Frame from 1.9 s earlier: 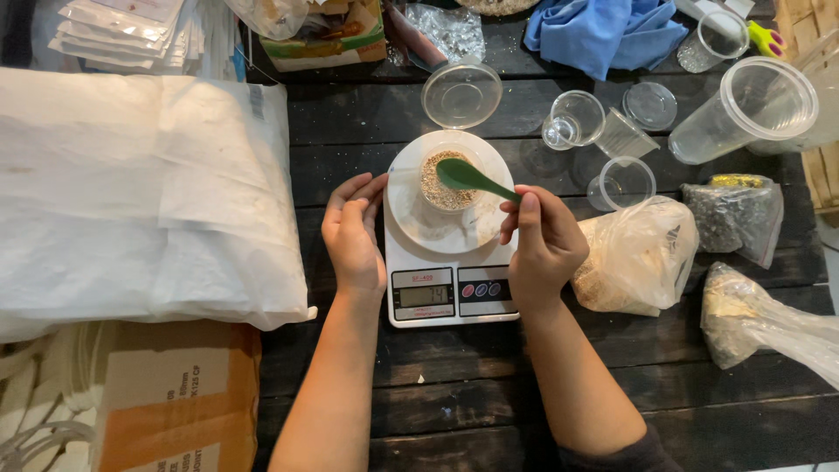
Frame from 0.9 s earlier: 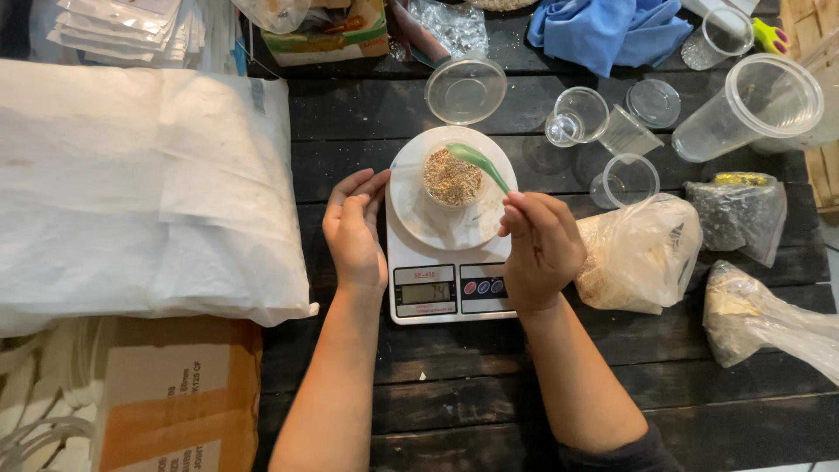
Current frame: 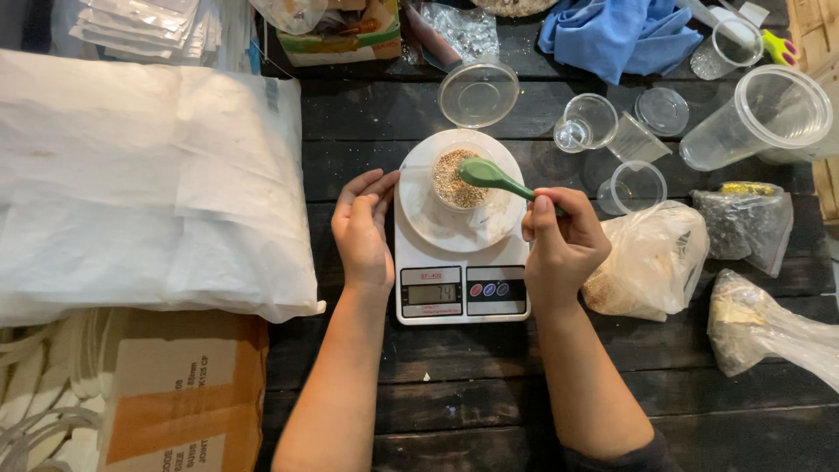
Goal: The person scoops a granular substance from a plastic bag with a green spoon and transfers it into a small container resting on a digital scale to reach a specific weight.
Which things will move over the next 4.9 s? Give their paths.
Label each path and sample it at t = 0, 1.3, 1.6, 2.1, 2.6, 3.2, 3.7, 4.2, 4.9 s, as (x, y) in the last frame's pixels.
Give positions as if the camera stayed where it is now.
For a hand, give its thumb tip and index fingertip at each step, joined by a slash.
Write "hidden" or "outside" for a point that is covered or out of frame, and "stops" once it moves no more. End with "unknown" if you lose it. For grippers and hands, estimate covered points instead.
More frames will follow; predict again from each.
right hand: (545, 196)/(537, 197) (536, 197)/(528, 196) (546, 197)/(538, 195) (546, 194)/(539, 194) (549, 186)/(549, 178) (552, 193)/(543, 188) (548, 199)/(544, 191) (535, 194)/(532, 184) (530, 206)/(526, 200)

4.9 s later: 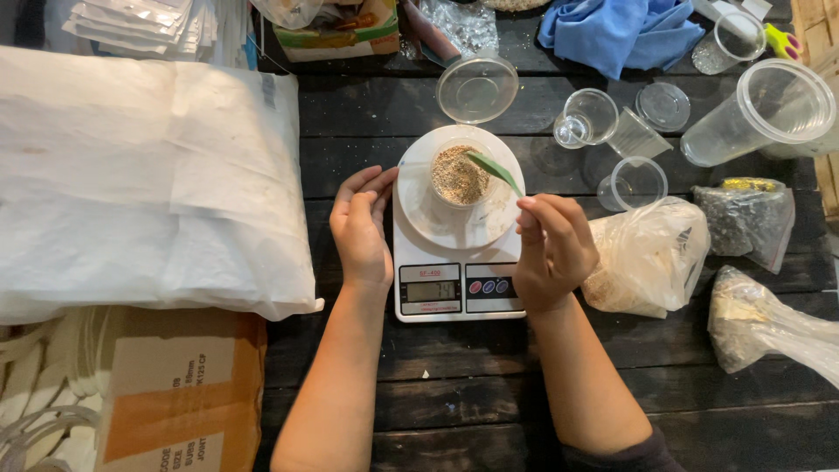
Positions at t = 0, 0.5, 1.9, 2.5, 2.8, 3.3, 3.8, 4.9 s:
green plastic spoon: (497, 169) (491, 183) (487, 171) (487, 181) (490, 178) (528, 172) (737, 271) (689, 269)
right hand: (530, 202)/(525, 196) (518, 214)/(512, 209) (521, 202)/(512, 197) (517, 209)/(511, 207) (524, 205)/(513, 204) (574, 203)/(569, 199) (811, 295)/(798, 293) (741, 277)/(728, 276)

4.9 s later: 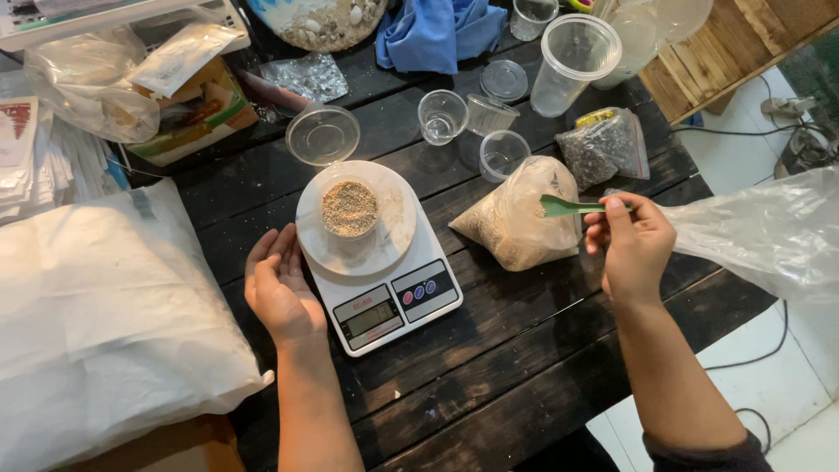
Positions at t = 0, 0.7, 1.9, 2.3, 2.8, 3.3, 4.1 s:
green plastic spoon: (572, 207) (579, 201) (390, 182) (381, 190) stops
right hand: (610, 198)/(601, 201) (626, 194)/(617, 196) (432, 161)/(425, 165) (425, 171)/(418, 176) (426, 166)/(418, 169) stops

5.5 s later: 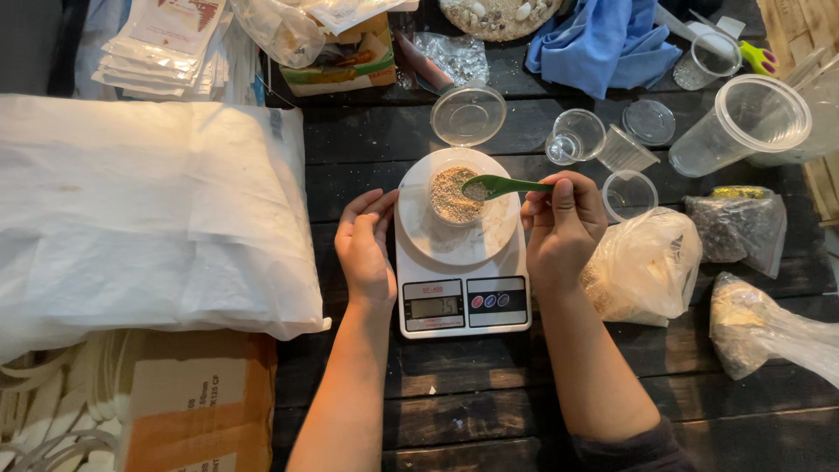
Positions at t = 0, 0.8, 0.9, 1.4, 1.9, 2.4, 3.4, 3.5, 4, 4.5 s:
green plastic spoon: (505, 185) (501, 175) (498, 175) (485, 185) (488, 172) (486, 185) (488, 174) (490, 173) (492, 172) (490, 182)
right hand: (568, 182)/(548, 182) (560, 179)/(543, 176) (555, 180)/(539, 176) (541, 188)/(525, 184) (541, 185)/(527, 177) (543, 188)/(528, 183) (542, 187)/(531, 180) (543, 188)/(532, 181) (541, 193)/(529, 188) (541, 190)/(526, 186)

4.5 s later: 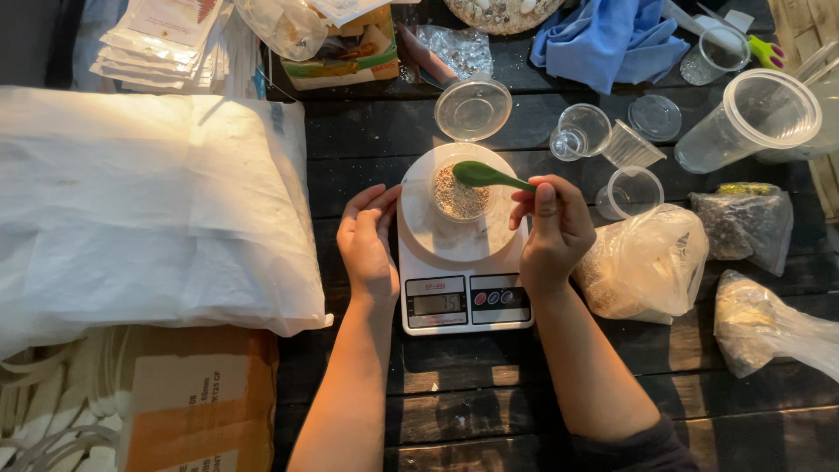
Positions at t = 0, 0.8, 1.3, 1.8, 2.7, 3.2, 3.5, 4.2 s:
green plastic spoon: (494, 177) (480, 186) (497, 179) (492, 177) (491, 195) (500, 173) (486, 177) (483, 194)
right hand: (546, 186)/(531, 181) (529, 183)/(519, 184) (549, 180)/(538, 179) (543, 166)/(532, 172) (535, 169)/(523, 178) (550, 151)/(537, 161) (527, 175)/(513, 179) (517, 193)/(494, 209)

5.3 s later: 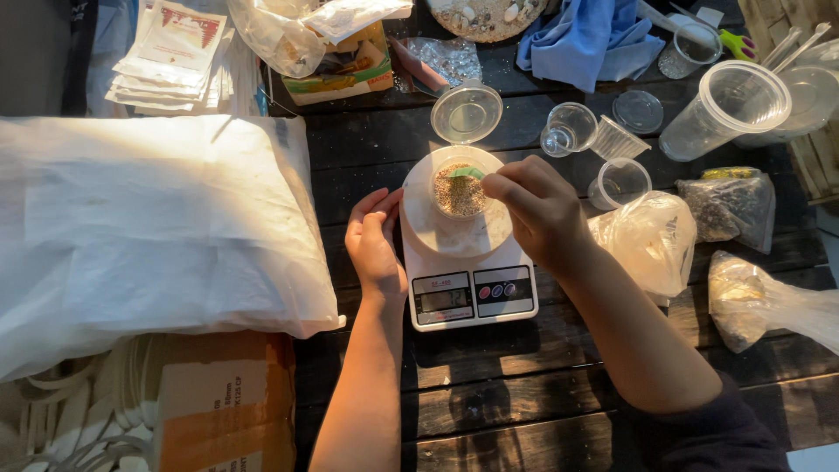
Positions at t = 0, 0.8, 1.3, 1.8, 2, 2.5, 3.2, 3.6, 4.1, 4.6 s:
green plastic spoon: (468, 172) (752, 242) (675, 235) (658, 252) (670, 248) (685, 246) (696, 235) (524, 177) (491, 180) (482, 179)
right hand: (496, 178)/(476, 190) outside/(814, 266) (720, 236)/(707, 239) (692, 247)/(676, 254) (716, 249)/(698, 252) (743, 249)/(722, 251) (767, 238)/(750, 248) (587, 167)/(573, 173) (542, 161)/(527, 172) (534, 166)/(519, 174)

